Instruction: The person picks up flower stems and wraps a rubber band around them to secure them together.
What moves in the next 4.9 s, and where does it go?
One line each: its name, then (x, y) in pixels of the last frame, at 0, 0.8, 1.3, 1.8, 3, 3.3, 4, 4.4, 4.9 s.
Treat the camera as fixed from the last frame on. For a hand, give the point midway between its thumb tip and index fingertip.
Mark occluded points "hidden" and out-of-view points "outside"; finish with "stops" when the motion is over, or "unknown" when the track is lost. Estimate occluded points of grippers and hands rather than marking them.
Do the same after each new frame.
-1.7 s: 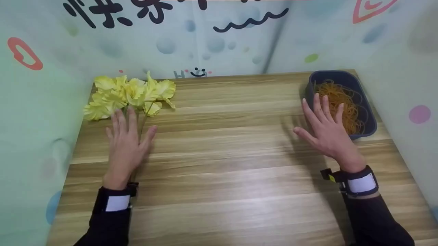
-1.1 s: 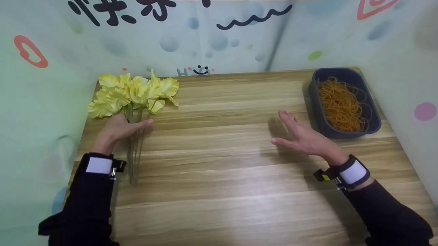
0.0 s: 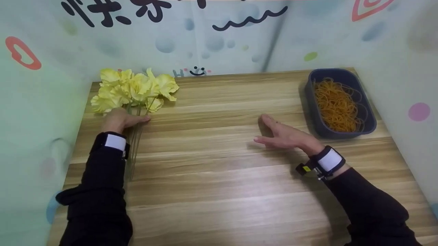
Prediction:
bunch of yellow flowers: (135, 95) (157, 87) (172, 77) (178, 67) (158, 98) (158, 98) (161, 106) stops
left hand: (135, 113) (167, 107) (192, 88) (202, 77) (186, 93) (185, 95) stops
right hand: (257, 121) (233, 117) (214, 117) (211, 119) (226, 124) (225, 126) (232, 114) (307, 81) (319, 93)

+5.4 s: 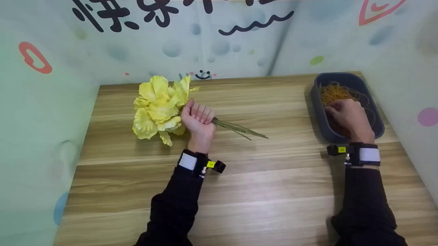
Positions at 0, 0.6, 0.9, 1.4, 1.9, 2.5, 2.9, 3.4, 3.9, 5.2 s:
orange rubber band: hidden hidden hidden hidden hidden (321, 100) (303, 108) (290, 120) (273, 134) (268, 136)
right hand: (324, 103) (329, 96) (332, 92) (336, 87) (339, 84) (331, 84) (310, 96) (294, 109) (276, 122) (269, 125)

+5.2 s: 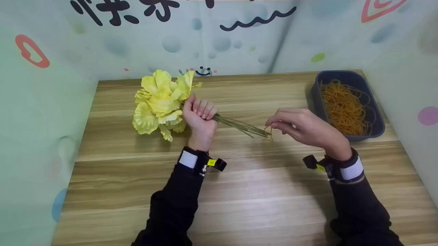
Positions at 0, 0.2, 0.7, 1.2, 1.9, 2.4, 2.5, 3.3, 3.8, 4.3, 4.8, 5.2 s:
bunch of yellow flowers: (167, 105) (167, 104) (168, 104) (171, 104) (182, 101) (186, 98) (185, 98) (179, 100) (164, 105) (164, 101) (194, 85) (200, 89)
orange rubber band: (269, 133) (272, 133) (262, 137) (258, 139) (252, 139) (259, 140) (258, 142) (242, 135) (232, 139) (239, 135) (255, 123) (255, 134)
right hand: (270, 122) (274, 121) (262, 127) (253, 129) (245, 128) (250, 120) (250, 120) (240, 132) (225, 153) (241, 143) (259, 108) (254, 108)

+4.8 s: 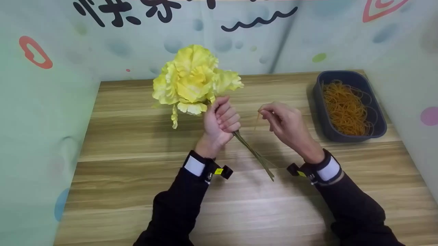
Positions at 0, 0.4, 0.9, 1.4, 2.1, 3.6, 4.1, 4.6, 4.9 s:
bunch of yellow flowers: (196, 85) (201, 89) (188, 95) (164, 103) (164, 104) (153, 102) (150, 102) (143, 103) (141, 103)
orange rubber band: (257, 123) (256, 134) (251, 141) (234, 139) (234, 140) (246, 127) (253, 124) (254, 120) (255, 118)
left hand: (220, 102) (226, 106) (217, 104) (194, 99) (193, 100) (188, 99) (184, 98) (177, 97) (175, 97)
right hand: (260, 108) (255, 108) (242, 129) (228, 150) (233, 151) (258, 126) (264, 117) (267, 115) (268, 113)

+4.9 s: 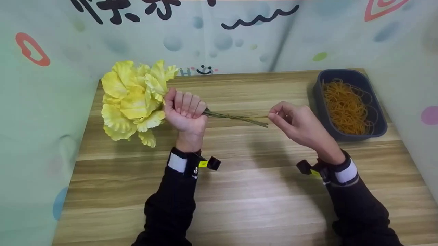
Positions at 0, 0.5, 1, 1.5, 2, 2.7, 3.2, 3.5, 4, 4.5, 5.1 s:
bunch of yellow flowers: (140, 102) (141, 102) (144, 101) (148, 100) (162, 93) (181, 95) (180, 96) (177, 98) (175, 99) (176, 100) (179, 94)
orange rubber band: (255, 117) (256, 117) (255, 120) (257, 123) (254, 135) (252, 139) (250, 140) (250, 137) (248, 135) hidden hidden
left hand: (175, 95) (175, 95) (177, 95) (181, 95) (193, 95) (211, 100) (210, 101) (207, 101) (206, 101) (206, 101) (210, 95)
right hand: (269, 112) (268, 113) (267, 113) (266, 115) (256, 125) (246, 128) (246, 134) (244, 125) (242, 124) (245, 138) (246, 138)

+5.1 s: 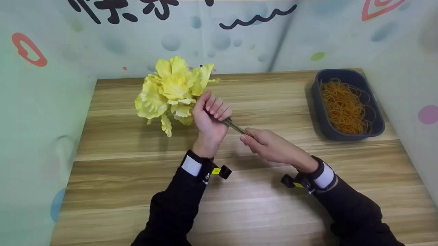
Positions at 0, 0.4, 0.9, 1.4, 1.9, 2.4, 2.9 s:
bunch of yellow flowers: (177, 94) (188, 73) (212, 56) (227, 59) (245, 80) (245, 91) (240, 93)
left hand: (208, 95) (227, 84) (237, 85) (240, 91) (245, 106) (245, 112) (241, 115)
right hand: (244, 138) (247, 130) (248, 125) (241, 134) (240, 148) (240, 153) (242, 155)

